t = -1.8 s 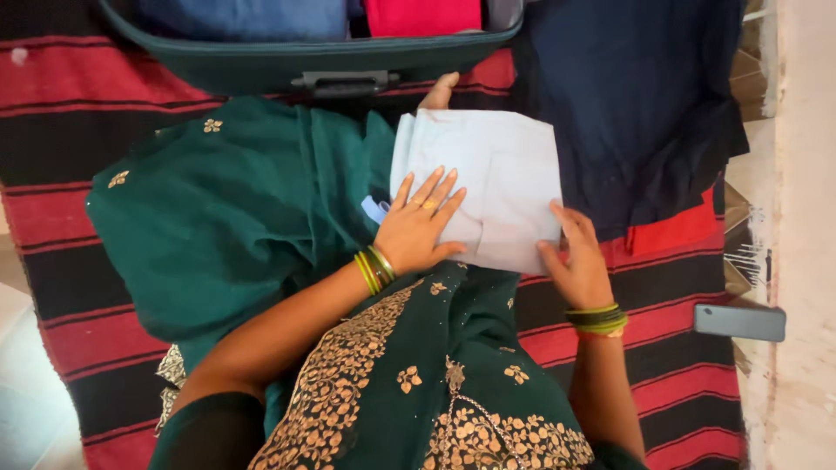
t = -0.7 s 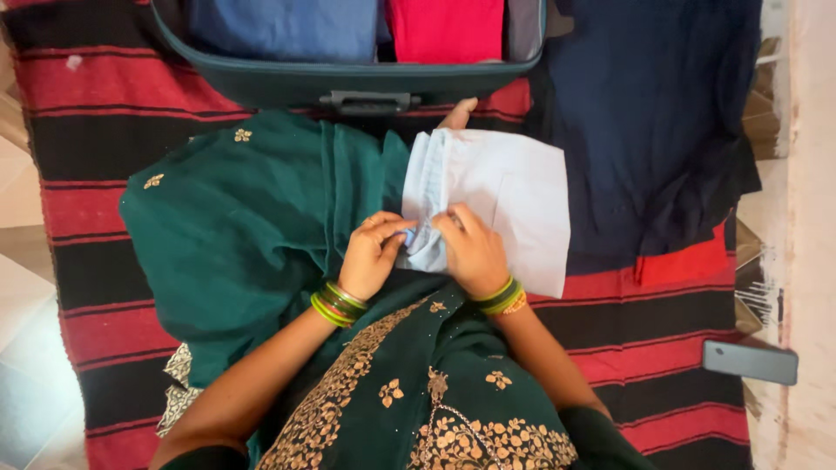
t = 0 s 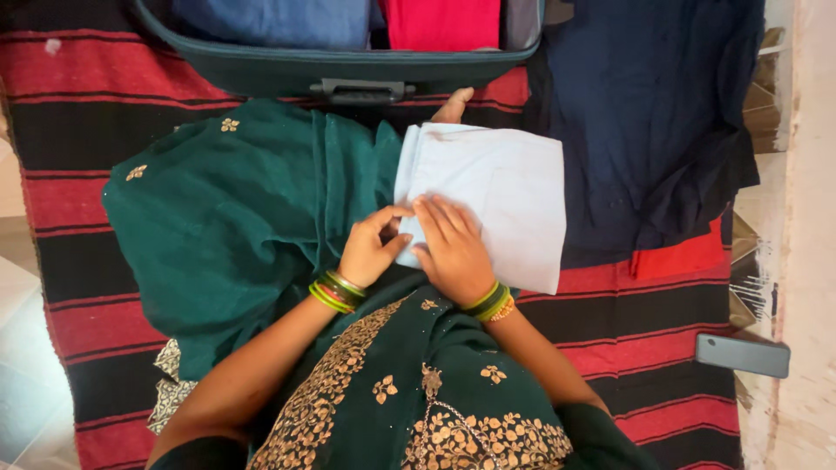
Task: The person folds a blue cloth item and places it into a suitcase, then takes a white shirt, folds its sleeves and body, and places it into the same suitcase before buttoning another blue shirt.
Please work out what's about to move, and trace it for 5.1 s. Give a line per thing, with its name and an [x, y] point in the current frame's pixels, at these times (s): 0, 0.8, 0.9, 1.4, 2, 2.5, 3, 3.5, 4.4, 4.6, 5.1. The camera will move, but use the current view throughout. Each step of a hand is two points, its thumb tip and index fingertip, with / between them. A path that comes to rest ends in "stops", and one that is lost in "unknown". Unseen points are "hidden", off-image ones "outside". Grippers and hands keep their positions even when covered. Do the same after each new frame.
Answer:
light blue folded garment: [481, 206] [481, 216] [477, 216] [447, 208] [431, 197] [426, 191] [424, 193] [429, 195] [422, 186] [405, 168] [506, 195]
left hand: [411, 237]/[411, 210] [491, 247]/[482, 193] [488, 246]/[477, 193] [480, 241]/[477, 200] [412, 239]/[422, 209] [370, 262]/[388, 221] [434, 241]/[409, 172] [416, 272]/[414, 194] [411, 261]/[400, 191] [412, 252]/[369, 174] [433, 216]/[442, 180]
right hand: [416, 248]/[419, 203] [570, 231]/[580, 204] [546, 235]/[553, 209] [458, 218]/[470, 170] [445, 220]/[456, 174] [393, 214]/[416, 170] [392, 215]/[397, 167] [406, 152]/[411, 126] [447, 206]/[431, 185] [415, 176]/[408, 160] [493, 155]/[511, 147]

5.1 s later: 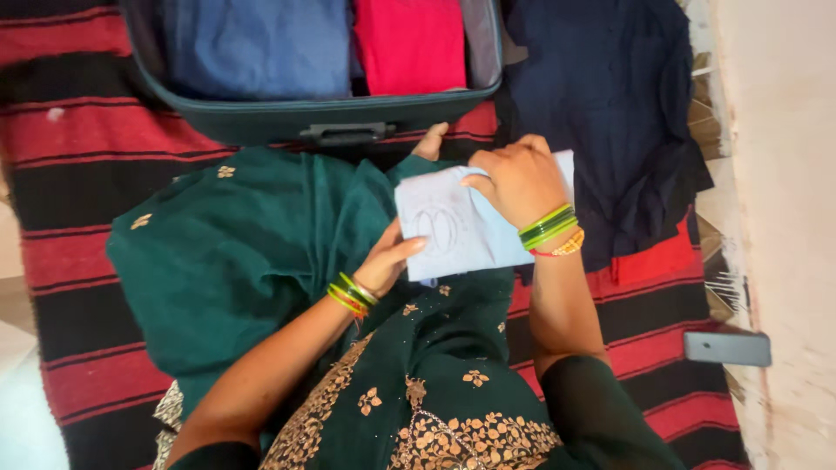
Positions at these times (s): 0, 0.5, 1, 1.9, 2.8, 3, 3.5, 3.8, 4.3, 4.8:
light blue folded garment: [483, 218] [479, 222] [463, 229] [429, 175] outside outside outside outside stops
left hand: [419, 245]/[426, 211] [425, 251]/[428, 230] [425, 252]/[428, 228] [380, 219]/[366, 186] [365, 201]/[371, 190] [362, 202]/[367, 193] [356, 205]/[361, 195] [361, 201]/[366, 192] [359, 201]/[363, 191] [350, 206]/[355, 198]
right hand: [464, 183]/[480, 174] [431, 246]/[452, 194] [520, 197]/[506, 195] [431, 203]/[424, 172] outside outside outside outside outside outside

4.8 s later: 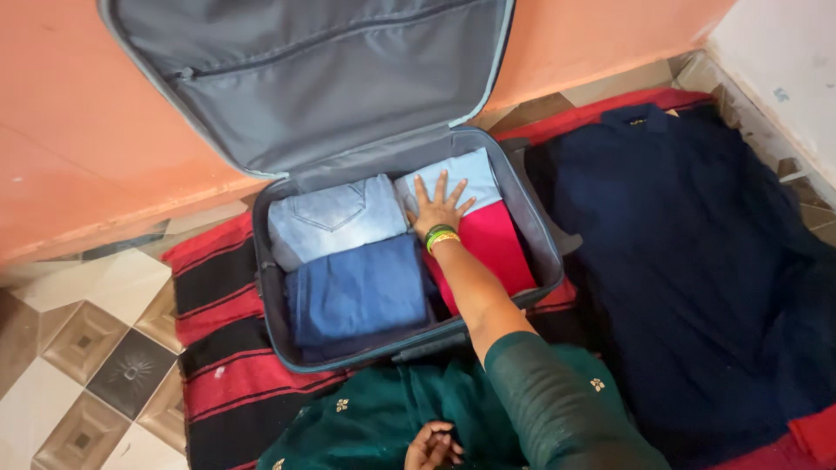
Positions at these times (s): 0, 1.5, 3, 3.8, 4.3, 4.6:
light blue folded garment: [448, 184] [480, 234] stops
navy button-up shirt: [692, 268] [692, 268] [692, 268] [699, 283] [695, 273] [704, 261]
left hand: [453, 426]/[457, 415] [438, 440]/[441, 429] [434, 446]/[438, 436] [433, 446]/[437, 437] [430, 448]/[433, 438] [427, 447]/[430, 438]
right hand: [405, 214]/[417, 175] [616, 391]/[637, 373] [635, 367]/[639, 368] [642, 362]/[641, 355] [665, 367]/[682, 340] [736, 350]/[750, 334]

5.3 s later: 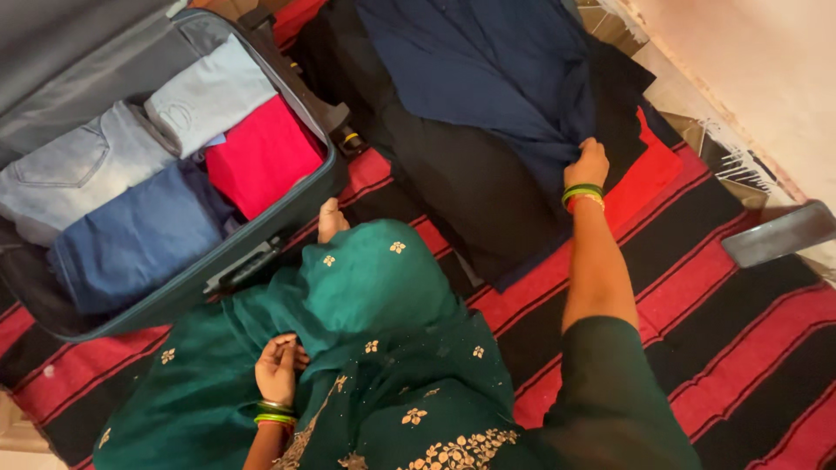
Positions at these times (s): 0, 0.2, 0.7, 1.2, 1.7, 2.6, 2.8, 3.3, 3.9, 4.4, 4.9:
navy button-up shirt: [496, 63] [483, 59] [462, 313] [314, 276] [205, 269] [224, 259] [237, 247] [225, 259] [235, 260] [222, 272] [232, 274]
left hand: [291, 342]/[296, 335] [294, 342]/[297, 335] [372, 293]/[383, 277] [271, 258]/[286, 238] [202, 384]/[196, 363] [305, 370]/[292, 358] [339, 364]/[320, 328] [260, 403]/[258, 390] [318, 383]/[321, 364] [253, 418]/[267, 392] [325, 384]/[336, 368]
right hand: [578, 156]/[581, 139] [562, 168]/[565, 149] [568, 330]/[566, 324] outside [365, 368]/[338, 334] [418, 263]/[412, 254] [469, 221]/[465, 212] [435, 238]/[412, 208] [431, 269]/[390, 253] [435, 290]/[405, 295] [337, 344]/[322, 331]

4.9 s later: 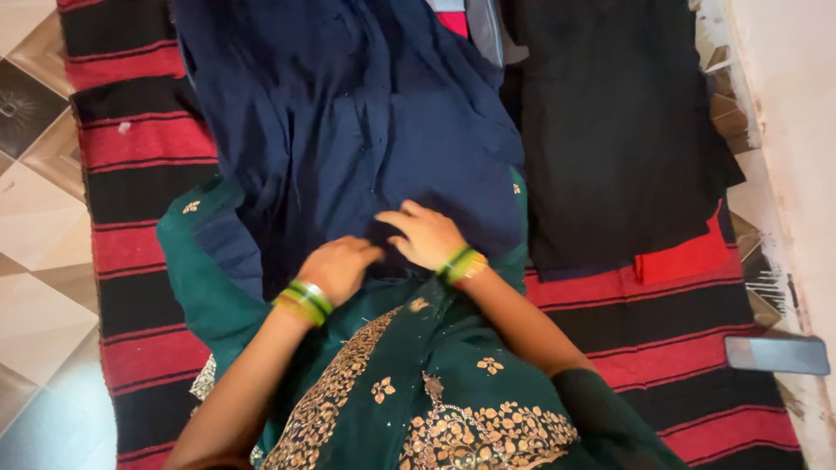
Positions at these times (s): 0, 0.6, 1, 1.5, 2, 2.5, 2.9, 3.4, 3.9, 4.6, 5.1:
navy button-up shirt: [359, 117] [365, 136] [363, 146] [374, 169] [367, 170] [385, 179] [369, 171] [390, 178] [364, 170] [373, 160] [384, 165]
left hand: [359, 269]/[374, 261] [387, 244]/[389, 233] [397, 248]/[395, 243] [403, 256]/[403, 254] [401, 252]/[395, 239] [401, 254]/[400, 241] [401, 253]/[389, 236] [405, 251]/[397, 243] [392, 253]/[378, 246] [318, 249]/[305, 236] [278, 240]/[267, 245]
right hand: [393, 241]/[385, 222] [411, 236]/[415, 214] [411, 241]/[411, 204] [409, 253]/[411, 217] [410, 247]/[405, 215] [411, 250]/[408, 220] [398, 247]/[391, 220] [403, 249]/[401, 227] [396, 248]/[389, 224] [493, 215]/[498, 192] [541, 191]/[533, 176]

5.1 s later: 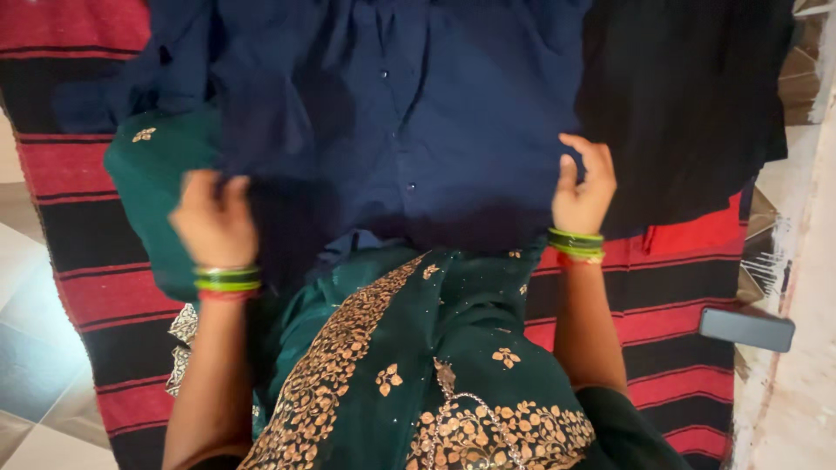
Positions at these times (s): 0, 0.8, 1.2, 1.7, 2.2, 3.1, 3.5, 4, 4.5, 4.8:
navy button-up shirt: [381, 98] [345, 98] [347, 103] [342, 104] [342, 116] [350, 114] [344, 109] [352, 118] [346, 107] [347, 100]
left hand: [235, 178]/[220, 183] [330, 164]/[324, 154] [353, 190]/[349, 177] [351, 192]/[347, 188] [353, 194]/[338, 182] [354, 194]/[345, 190] [356, 190]/[344, 179] [351, 194]/[336, 186] [358, 196]/[358, 175] [358, 181]/[355, 174]
right hand: [565, 159]/[561, 140] [368, 188]/[362, 159] [378, 181]/[387, 169] [368, 192]/[385, 160] [372, 197]/[373, 166] [366, 199]/[379, 172] [367, 192]/[378, 175] [370, 192]/[377, 172] [368, 158]/[385, 130] [368, 144]/[378, 149]

